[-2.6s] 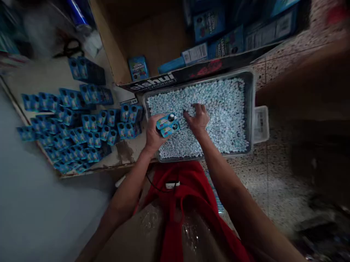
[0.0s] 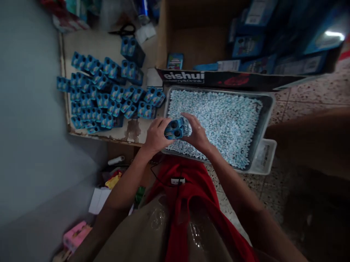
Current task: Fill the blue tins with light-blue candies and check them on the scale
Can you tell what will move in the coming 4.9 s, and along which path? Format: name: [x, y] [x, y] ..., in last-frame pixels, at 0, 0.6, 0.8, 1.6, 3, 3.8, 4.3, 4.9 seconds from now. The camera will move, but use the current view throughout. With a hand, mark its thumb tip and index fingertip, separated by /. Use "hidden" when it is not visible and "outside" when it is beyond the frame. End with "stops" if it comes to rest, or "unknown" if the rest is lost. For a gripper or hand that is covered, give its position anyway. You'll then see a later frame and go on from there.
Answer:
pair of blue candy tins: [174, 129] [171, 116] [180, 113] [187, 118] [127, 131] [112, 122] stops
blue candy tin: [206, 68] [206, 68] [206, 68] [206, 68] [206, 68] [193, 50] [183, 37] [177, 39]
blue candy tin: [247, 46] [247, 46] [247, 46] [247, 46] [247, 46] [239, 45] [233, 47] [251, 40]
left hand: [170, 136]/[172, 121] [169, 123]/[167, 106] [178, 120]/[179, 103] [180, 125]/[188, 111] [129, 132]/[118, 129] unknown
right hand: [177, 134]/[179, 117] [195, 119]/[199, 121] [220, 111]/[208, 118] [214, 117]/[212, 122] [214, 128]/[218, 132] [236, 44]/[252, 41] [233, 47]/[248, 41] [247, 54]/[255, 50]

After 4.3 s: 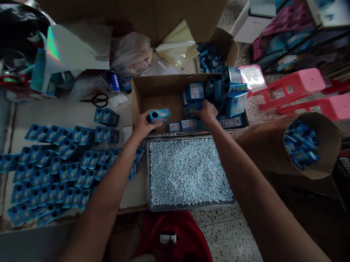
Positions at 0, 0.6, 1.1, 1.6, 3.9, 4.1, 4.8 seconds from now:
blue candy tin: [159, 115] [159, 130] [181, 154] [186, 165] hidden [179, 168] [182, 167]
blue candy tin: [193, 111] [207, 122] [204, 163] [193, 165] hidden [182, 175] [184, 174]
left hand: [163, 124]/[157, 116] [167, 130]/[157, 127] [187, 153]/[178, 147] [185, 160]/[185, 157] unknown
right hand: [193, 111]/[201, 107] [208, 129]/[210, 122] [209, 171]/[212, 157] [199, 175]/[188, 177] [201, 154]/[194, 156] [207, 153]/[200, 155] [221, 159]/[204, 159]

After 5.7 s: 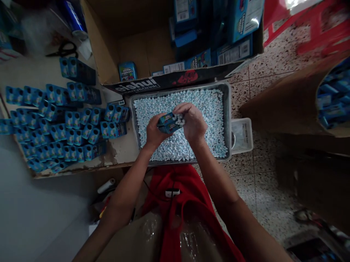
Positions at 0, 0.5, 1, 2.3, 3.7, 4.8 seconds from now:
blue candy tin: [167, 120] [159, 121] [171, 114] [166, 127] [154, 123] [165, 125]
blue candy tin: [171, 127] [164, 127] [177, 120] [167, 136] [155, 131] [166, 133]
left hand: [172, 130]/[166, 115] [171, 128]/[157, 119] [184, 124]/[168, 113] [168, 138]/[160, 123] [165, 143]/[148, 117] [167, 137]/[162, 121]
right hand: [191, 110]/[178, 116] [198, 143]/[196, 139] unknown

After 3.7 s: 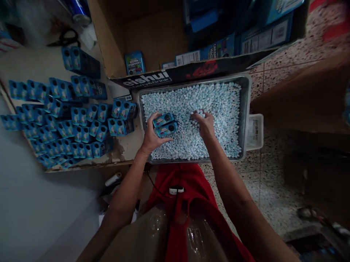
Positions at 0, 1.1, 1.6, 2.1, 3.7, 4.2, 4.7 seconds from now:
blue candy tin: [164, 120] [175, 122] [163, 131] [108, 145] [104, 144] stops
blue candy tin: [167, 130] [177, 130] [169, 137] [115, 148] hidden [111, 148] [111, 148]
blue candy tin: [135, 63] [135, 63] [135, 63] [135, 63] [125, 80] [163, 129] [166, 134]
blue candy tin: hidden hidden hidden hidden [182, 71] [197, 131] hidden
left hand: [175, 141]/[158, 113] [177, 135]/[173, 118] [172, 141]/[158, 129] [120, 146]/[106, 145] [133, 89]/[103, 35] [150, 116]/[156, 121] [159, 129]/[166, 131]
right hand: [192, 112]/[194, 114] [209, 112]/[205, 113] [200, 137]/[200, 132] [193, 125]/[195, 123] [186, 84]/[203, 52] [211, 126]/[195, 130] unknown

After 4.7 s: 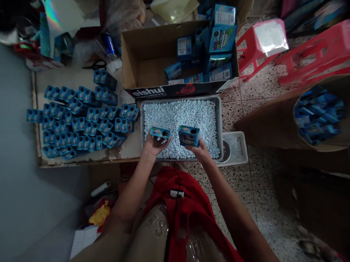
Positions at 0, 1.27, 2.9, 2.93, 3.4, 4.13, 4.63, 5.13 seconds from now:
blue candy tin: [160, 134] [166, 142] [173, 128] [172, 129] [169, 137] [169, 134] [171, 132] [165, 126]
blue candy tin: hidden [170, 131] [172, 119] [170, 120] [167, 130] [167, 126] [169, 125] [164, 117]
left hand: [154, 128]/[160, 130] [162, 143]/[156, 133] [175, 133]/[166, 120] [174, 133]/[165, 121] [172, 138]/[166, 126] [174, 135]/[167, 122] [176, 133]/[168, 121] [168, 128]/[162, 115]

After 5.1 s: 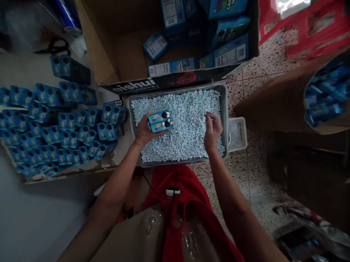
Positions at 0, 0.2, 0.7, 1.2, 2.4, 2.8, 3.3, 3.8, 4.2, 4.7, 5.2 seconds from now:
blue candy tin: [161, 126] [163, 119] [170, 121] [179, 132] [152, 128] [155, 135] [156, 136] [164, 129] [171, 135] [160, 161] [124, 149]
blue candy tin: [159, 117] [164, 110] [174, 113] [183, 123] [149, 120] [152, 127] [153, 128] [162, 120] [168, 126] [156, 153] [117, 147]
left hand: [165, 131]/[156, 114] [166, 129]/[163, 105] [171, 130]/[174, 105] [179, 143]/[183, 115] [160, 133]/[148, 118] [159, 142]/[148, 124] [161, 143]/[151, 127] [168, 136]/[157, 121] [175, 142]/[164, 125] [161, 167]/[154, 147] [125, 150]/[114, 147]
right hand: [208, 116]/[202, 115] [203, 111]/[205, 104] [190, 109]/[193, 103] [186, 108]/[184, 114] [189, 124]/[186, 122] [168, 142]/[172, 128] [189, 110]/[186, 118] [198, 108]/[186, 118] [188, 136]/[188, 124] [160, 162]/[158, 149] [142, 145]/[136, 144]

